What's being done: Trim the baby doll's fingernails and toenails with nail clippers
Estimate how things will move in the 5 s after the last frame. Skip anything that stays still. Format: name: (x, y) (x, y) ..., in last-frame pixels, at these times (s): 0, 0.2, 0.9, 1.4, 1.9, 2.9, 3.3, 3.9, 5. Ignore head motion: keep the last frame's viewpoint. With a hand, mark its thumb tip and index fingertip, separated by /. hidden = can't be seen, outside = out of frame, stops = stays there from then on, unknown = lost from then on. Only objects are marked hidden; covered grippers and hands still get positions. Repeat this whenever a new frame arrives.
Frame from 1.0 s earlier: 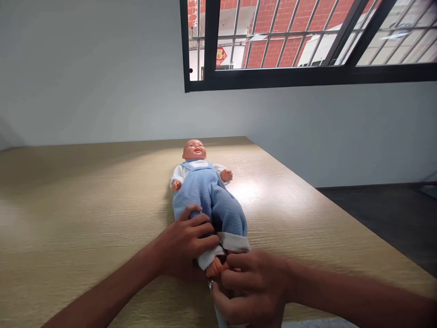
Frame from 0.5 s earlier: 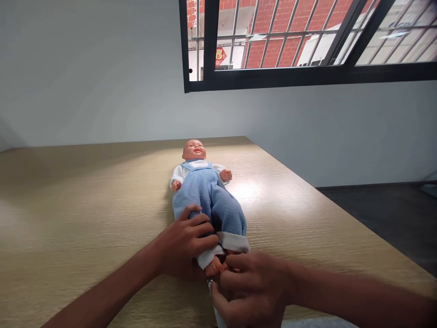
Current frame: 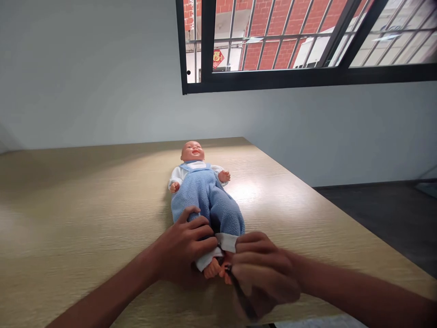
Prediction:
metal nail clippers: (241, 292) (249, 264) (248, 310) (247, 312) (246, 312) (248, 312) (247, 301) (246, 300) (242, 300)
left hand: (215, 268)/(213, 251) (214, 265)/(215, 256) (231, 273)/(219, 269) (231, 274)/(221, 268) (233, 277)/(221, 268) (233, 276)/(219, 268) (232, 276)/(220, 268) (231, 275)/(220, 268) (230, 272)/(221, 268)
right hand: (240, 294)/(229, 277) (255, 275)/(244, 243) (250, 303)/(265, 320) (246, 306)/(257, 313) (250, 301)/(266, 320) (254, 309)/(238, 296) (244, 308)/(228, 278) (244, 315)/(231, 281) (240, 303)/(231, 292)

